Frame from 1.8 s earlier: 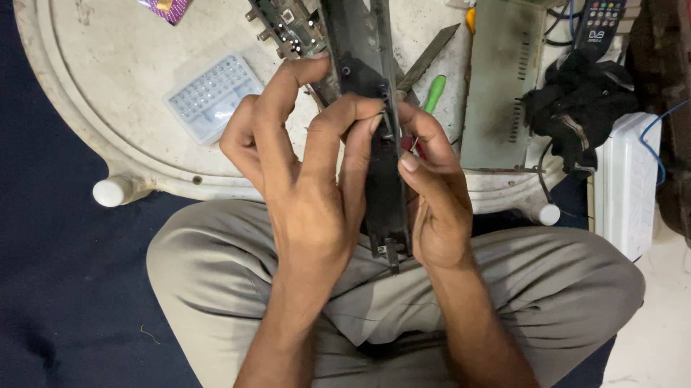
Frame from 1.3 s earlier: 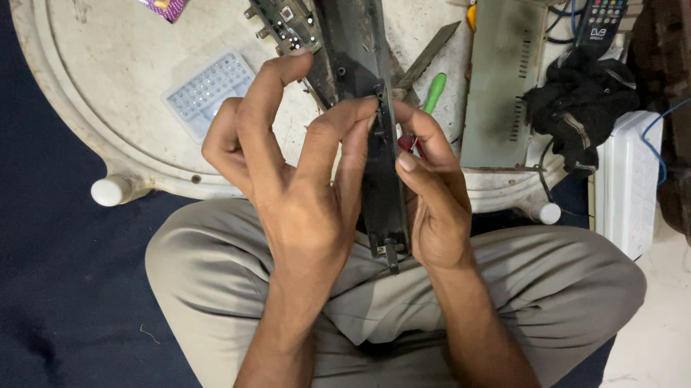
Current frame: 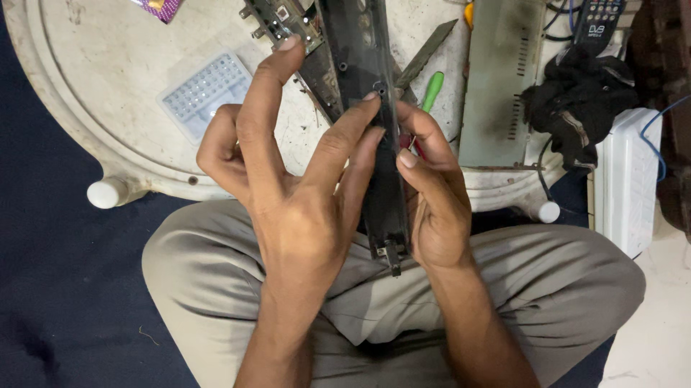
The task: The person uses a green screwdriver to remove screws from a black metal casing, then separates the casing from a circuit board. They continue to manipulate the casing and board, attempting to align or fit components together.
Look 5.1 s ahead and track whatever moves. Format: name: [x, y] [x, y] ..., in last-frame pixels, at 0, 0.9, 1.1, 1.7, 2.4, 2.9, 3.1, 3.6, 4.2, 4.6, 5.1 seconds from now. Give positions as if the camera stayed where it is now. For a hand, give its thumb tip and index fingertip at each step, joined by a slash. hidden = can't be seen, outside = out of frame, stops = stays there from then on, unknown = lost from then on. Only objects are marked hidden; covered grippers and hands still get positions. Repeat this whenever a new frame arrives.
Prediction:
long black front panel casing: [375, 121] [386, 115] [396, 115] [430, 115] [473, 103] [431, 105] [425, 110] [415, 112] [382, 126] [358, 149] [346, 160]
small black button: hidden hidden hidden hidden hidden [394, 169] [399, 170] [392, 171] [349, 103] hidden hidden
left hand: [384, 135]/[369, 106] [365, 146]/[369, 120] [366, 151]/[365, 127] [334, 161]/[329, 148] [347, 152]/[336, 154] [378, 174]/[389, 152] [383, 173]/[389, 150] [379, 170]/[392, 148] [347, 123]/[332, 99] [345, 102]/[328, 77] [325, 99]/[306, 76]
right hand: [409, 156]/[393, 102] [419, 144]/[397, 100] [428, 143]/[408, 94] [463, 139]/[438, 97] [508, 122]/[488, 90] [464, 127]/[436, 91] [459, 126]/[427, 90] [449, 131]/[420, 92] [418, 147]/[392, 104] [387, 167]/[371, 120] [380, 175]/[364, 123]

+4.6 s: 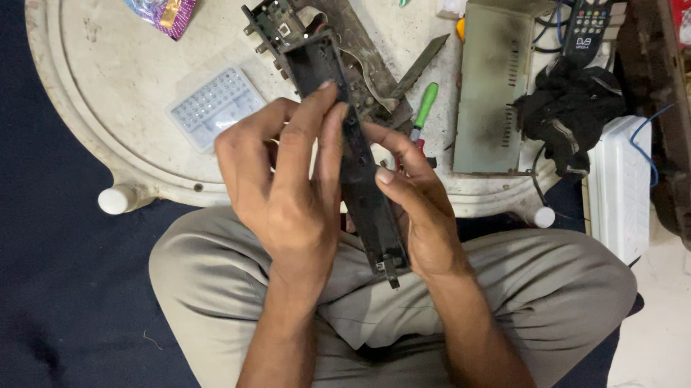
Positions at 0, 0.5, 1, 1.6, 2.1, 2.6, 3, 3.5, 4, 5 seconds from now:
long black front panel casing: [354, 156] [343, 167] [343, 168] [344, 163] [354, 153] [433, 117] [445, 119] [440, 118] [389, 133] [355, 159]
small black button: [385, 164] [385, 164] [385, 164] [385, 164] [385, 164] [385, 164] [379, 156] [370, 143] [359, 127] [318, 88]
left hand: [339, 111]/[322, 88] [321, 109]/[303, 88] [312, 113]/[298, 86] [316, 128]/[316, 92] [287, 121]/[277, 109] [371, 164]/[368, 152] [386, 178]/[391, 168] [381, 166]/[380, 153] [341, 133]/[350, 116] [315, 103]/[302, 95]
right hand: [382, 173]/[367, 129] [375, 181]/[360, 132] [373, 182]/[351, 151] [378, 180]/[363, 135] [390, 167]/[369, 121] [467, 135]/[441, 92] [480, 137]/[455, 95] [475, 138]/[447, 98] [426, 150]/[403, 111] [390, 174]/[373, 124]

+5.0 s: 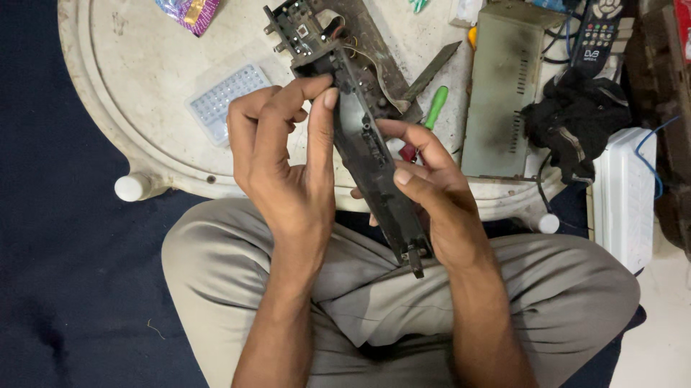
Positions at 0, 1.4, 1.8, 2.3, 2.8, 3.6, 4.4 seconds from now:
long black front panel casing: [365, 156] [366, 164] [396, 143] [413, 136] [440, 128] [476, 119] [463, 121]
left hand: [330, 100]/[318, 92] [332, 100]/[318, 80] [307, 104]/[304, 82] [352, 153]/[342, 126] [362, 167]/[354, 135] [359, 129]/[338, 138] [333, 124]/[315, 134]
right hand: [399, 171]/[384, 125] [390, 174]/[378, 132] [427, 159]/[409, 117] [442, 152]/[421, 114] [470, 141]/[445, 110] [509, 131]/[490, 103] [492, 137]/[469, 100]

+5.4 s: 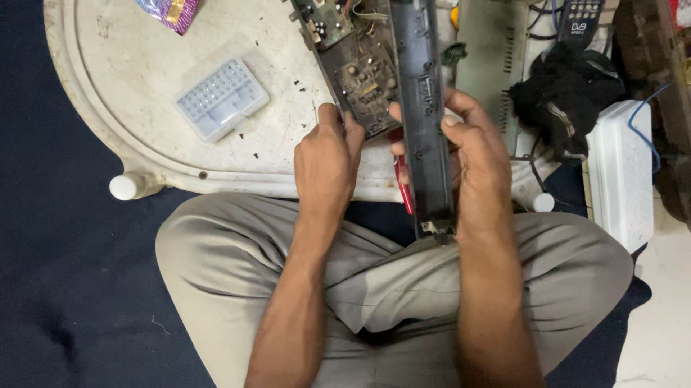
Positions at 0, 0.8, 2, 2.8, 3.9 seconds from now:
long black front panel casing: [423, 108] [389, 123] [360, 133] [375, 125] [353, 148]
metal chassis with circuit boards: [354, 54] [373, 47] stops
left hand: [353, 119]/[338, 125] [302, 115]/[304, 121] [334, 122]/[338, 113] [324, 128]/[323, 113] [349, 125]/[325, 130]
right hand: [452, 122]/[430, 91] [416, 129]/[395, 102] [387, 135]/[365, 116] [399, 128]/[377, 113] [378, 147]/[360, 138]

